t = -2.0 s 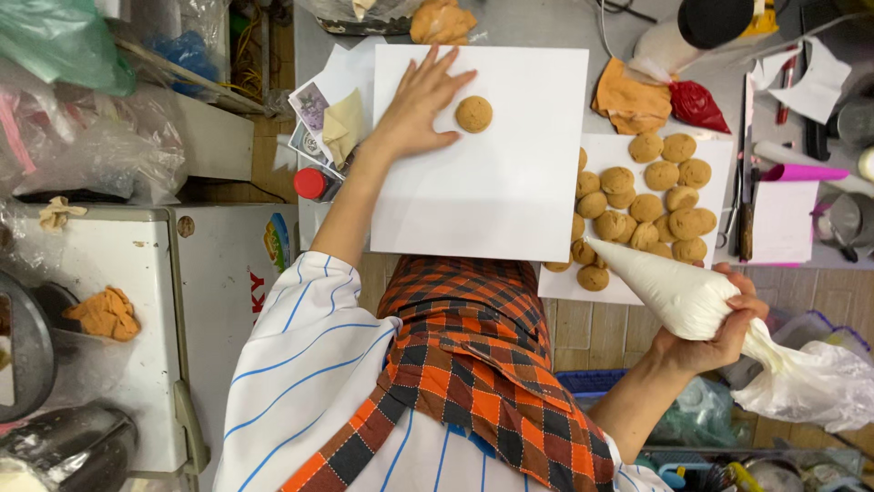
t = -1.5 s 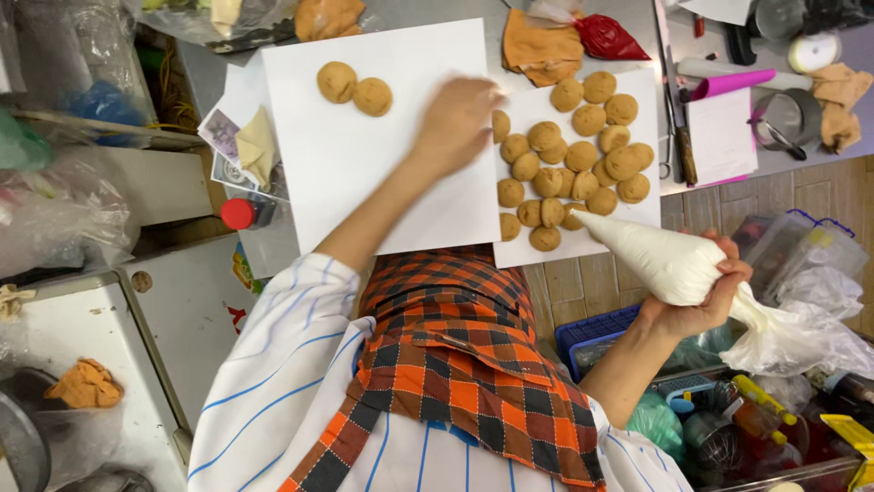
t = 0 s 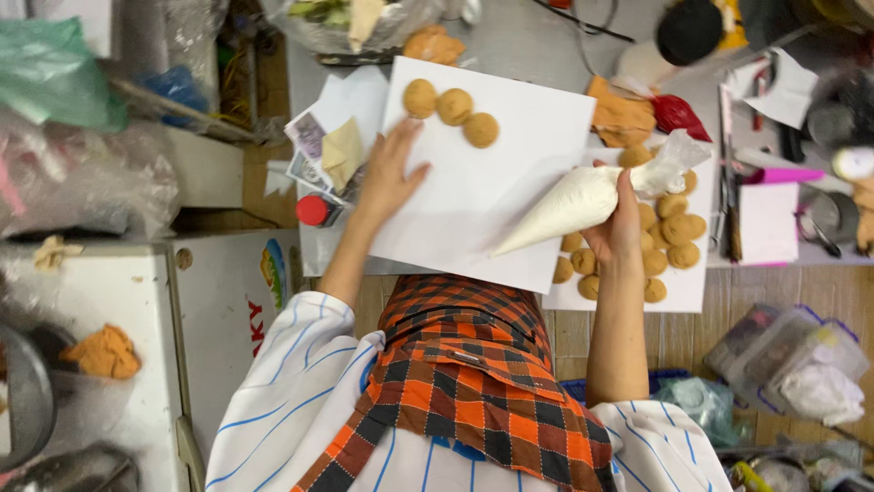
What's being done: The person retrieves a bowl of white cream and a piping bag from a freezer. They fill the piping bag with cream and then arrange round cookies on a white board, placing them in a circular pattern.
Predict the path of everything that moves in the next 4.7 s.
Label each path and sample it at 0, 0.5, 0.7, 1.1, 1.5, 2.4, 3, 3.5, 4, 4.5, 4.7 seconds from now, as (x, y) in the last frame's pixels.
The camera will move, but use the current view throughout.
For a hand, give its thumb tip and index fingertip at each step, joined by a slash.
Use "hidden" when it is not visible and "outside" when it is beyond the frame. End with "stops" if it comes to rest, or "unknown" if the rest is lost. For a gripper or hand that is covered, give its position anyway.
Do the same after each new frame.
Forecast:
piping bag of white cream: (584, 200) (452, 248) stops
sheet with four printed photos: (314, 171) (342, 188) (340, 184) (347, 145) (366, 156) (331, 119) (459, 174) (466, 175) (472, 112) (314, 87) (304, 98)
white sheet with portrait photo: (332, 116) (332, 116) (338, 138) (336, 132) (272, 180) stops
beige paper piece: (341, 153) (341, 153) (343, 171) (368, 160) (307, 180) stops
left hand: (424, 164)/(413, 116) (318, 172)/(301, 170) (320, 159)/(309, 158) (321, 141)/(313, 131) (361, 158)/(328, 159) (253, 121)/(239, 107) (457, 102)/(467, 86) (445, 92)/(462, 72) (393, 179)/(395, 162) (282, 133)/(281, 127) (281, 136)/(277, 132)
right hand: (623, 173)/(593, 162) (621, 198)/(625, 196) (628, 209)/(629, 196) (639, 208)/(644, 189) (639, 206)/(637, 187) (633, 209)/(635, 191) (633, 240)/(617, 214) (517, 218)/(523, 202) (501, 169)/(511, 152) (627, 199)/(642, 178) (663, 216)/(675, 202)

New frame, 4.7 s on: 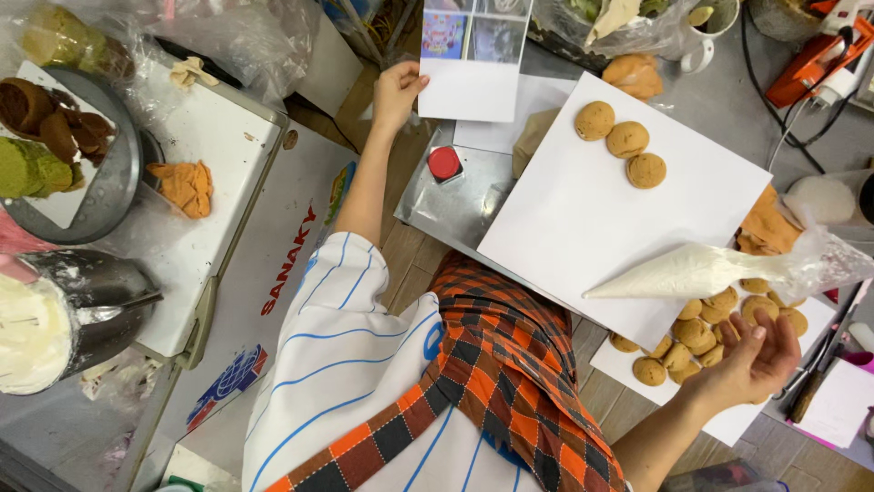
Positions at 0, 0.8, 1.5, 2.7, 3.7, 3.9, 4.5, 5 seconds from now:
piping bag of white cream: (694, 271) (694, 271) (694, 271) (694, 271) outside outside (764, 122) (764, 122)
sheet with four printed photos: (472, 48) (483, 90) (477, 80) stops
large square white board: (624, 210) (624, 210) (630, 194) (613, 192) stops
round golden cookie: hidden hidden (745, 384) (755, 168) (674, 149) stops
left hand: (432, 72)/(430, 66) (439, 109)/(427, 118) (562, 319)/(571, 300) (592, 314)/(595, 300) (690, 256)/(718, 194) (748, 227)/(715, 175) (703, 256)/(708, 249) (706, 300)/(726, 276)
right hand: (760, 329)/(779, 322) (738, 349)/(762, 347) (722, 385)/(736, 383) (752, 193)/(783, 165) (709, 364)/(716, 357) (720, 386)/(726, 380) (718, 300)/(731, 285) (747, 250)/(778, 243)

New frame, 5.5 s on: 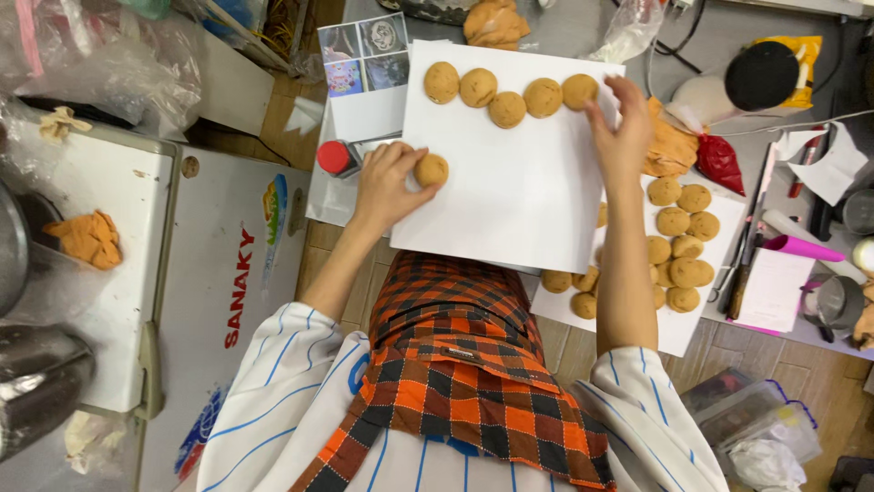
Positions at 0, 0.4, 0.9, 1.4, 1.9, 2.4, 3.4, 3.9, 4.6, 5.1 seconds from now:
round golden cookie: (441, 82) (441, 82) (441, 82) (441, 82) (441, 82) (441, 82) (441, 82) (441, 82) (498, 48) (496, 55)
round golden cookie: (478, 87) (478, 87) (478, 87) (478, 87) (478, 87) (478, 87) (478, 87) (478, 87) (529, 68) (523, 57)
round golden cookie: (544, 97) (544, 97) (544, 97) (544, 97) (544, 97) (544, 97) (544, 97) (544, 97) (579, 106) (582, 101)
round golden cookie: (580, 92) (599, 109) (599, 109) (599, 109) (599, 109) (599, 109) (599, 109) (599, 109) (616, 117) (617, 115)
round golden cookie: (430, 171) (426, 120) (441, 118) (441, 118) (441, 118) (445, 114) (448, 103) (444, 82) stops
round golden cookie: hidden hidden hidden (651, 182) (440, 165) (450, 151) (445, 141) (454, 129) stops
round golden cookie: hidden hidden hidden hidden hidden hidden (654, 251) (442, 161) (467, 147) (467, 147)
left hand: (437, 187)/(424, 152) (430, 135)/(415, 99) (427, 142)/(413, 102) (424, 192)/(420, 164) (428, 186)/(430, 135) (454, 175)/(453, 127) (447, 159)/(448, 123) (464, 157)/(463, 100) (531, 120)/(544, 62) (496, 68)/(506, 32)
right hand: (587, 108)/(609, 85) (624, 257)/(637, 248) (590, 260)/(618, 244) (612, 201)/(649, 177) (502, 177)/(512, 151) (620, 274)/(633, 266) (618, 242)/(660, 231) (496, 163)/(538, 130) (526, 114)/(577, 77) (525, 109)/(583, 73)

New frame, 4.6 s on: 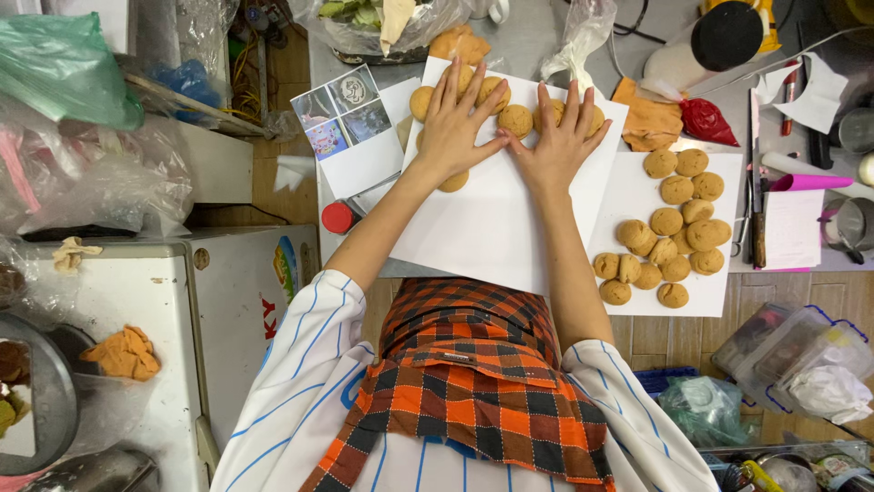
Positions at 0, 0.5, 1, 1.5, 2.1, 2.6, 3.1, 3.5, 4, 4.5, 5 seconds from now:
round golden cookie: (459, 81) (458, 86) (444, 82) (436, 82) (429, 100) stops
round golden cookie: (493, 93) (485, 86) (485, 86) (468, 84) (466, 94) stops
round golden cookie: (550, 115) (551, 109) (539, 104) (527, 97) stops
round golden cookie: (589, 120) (589, 117) (574, 108) (562, 96) (563, 105) stops
round golden cookie: hidden hidden hidden hidden hidden (625, 244) (582, 146) (598, 135) stops
round golden cookie: hidden hidden hidden hidden hidden hidden hidden hidden (619, 272) (611, 264) (582, 178)
left hand: (507, 138)/(506, 83) (460, 98)/(462, 63) (465, 165)/(456, 110) (469, 128)/(457, 78) (474, 214)/(465, 165) (495, 282)/(502, 241) (493, 280)/(498, 244) (491, 276)/(499, 246) stops
right hand: (500, 132)/(541, 87) (498, 128)/(545, 82) (510, 129)/(555, 84) (529, 112)/(560, 77) (612, 176)/(648, 156) (624, 238)/(646, 219) (568, 145)/(608, 115) (630, 206)/(649, 189) (610, 285)/(619, 256) (597, 266)/(616, 251) (560, 196)/(583, 170)

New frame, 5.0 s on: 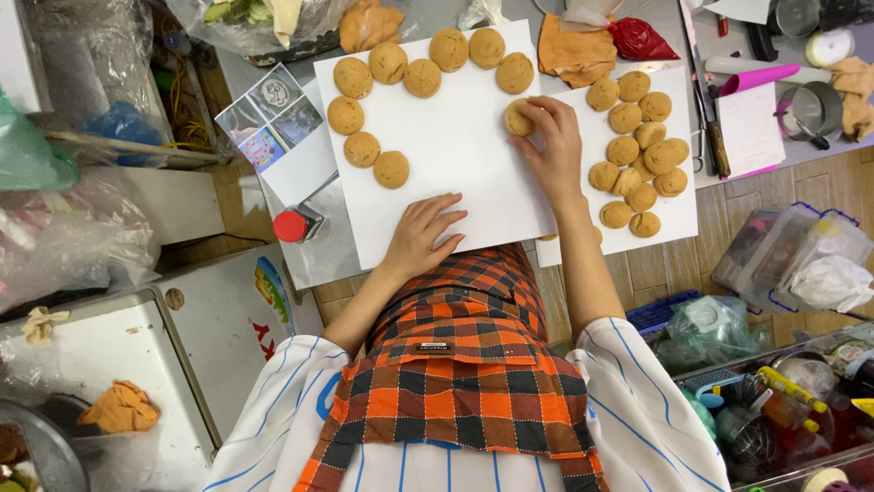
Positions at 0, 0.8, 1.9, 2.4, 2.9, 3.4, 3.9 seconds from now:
round golden cookie: (571, 206) (571, 206) (524, 153) (515, 144) stops
round golden cookie: (594, 236) (594, 236) hidden hidden (518, 198) (492, 179) (492, 179)
round golden cookie: hidden hidden (551, 229) (551, 229) (551, 229) (592, 229) (473, 223)
left hand: (460, 236)/(463, 215) (463, 238)/(466, 216) (466, 236)/(468, 217) (467, 234)/(468, 215) (466, 234)/(469, 217) (456, 231)/(458, 212) (442, 230)/(445, 215)
right hand: (514, 143)/(527, 109) (501, 130)/(532, 85) (527, 173)/(547, 140) (563, 219)/(574, 191) (524, 218)/(543, 184) (581, 240)/(606, 220) (488, 235)/(494, 208)

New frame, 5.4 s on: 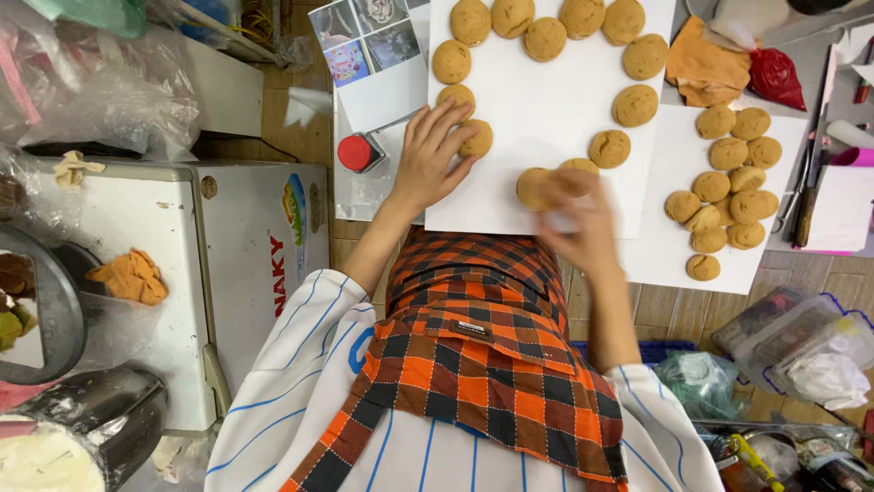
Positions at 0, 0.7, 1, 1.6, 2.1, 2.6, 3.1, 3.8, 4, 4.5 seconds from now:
round golden cookie: (579, 172) (576, 171) (587, 170) (597, 168) (604, 168) (604, 168) (604, 168) (604, 168) (603, 167) (596, 168)
round golden cookie: (534, 189) (533, 186) (544, 186) (549, 179) (563, 181) (563, 181) (563, 181) (563, 181) (563, 181) (556, 185)
round golden cookie: (560, 189) (490, 173) (489, 173) (487, 176) (489, 178) (493, 177) (491, 175) (488, 167) (490, 167) (480, 166)
round golden cookie: (703, 268) (703, 268) (703, 268) (703, 268) (668, 244) (629, 217) (525, 189) (525, 182) (526, 188) (519, 198)
left hand: (473, 157)/(473, 129) (487, 188)/(492, 162) (486, 187)/(489, 161) (482, 192)/(487, 167) (480, 192)/(485, 167) (494, 198)/(501, 170) (488, 194)/(494, 161) (512, 215)/(529, 188) (515, 222)/(530, 199) (520, 221)/(535, 201)
right hand: (551, 216)/(556, 188) (527, 205)/(525, 176) (539, 208)/(535, 177) (535, 199)/(542, 167) (687, 228)/(718, 221) (611, 235)/(648, 215) (520, 209)/(514, 172) (606, 184)/(633, 155) (584, 190)/(606, 165) (547, 200)/(560, 171)

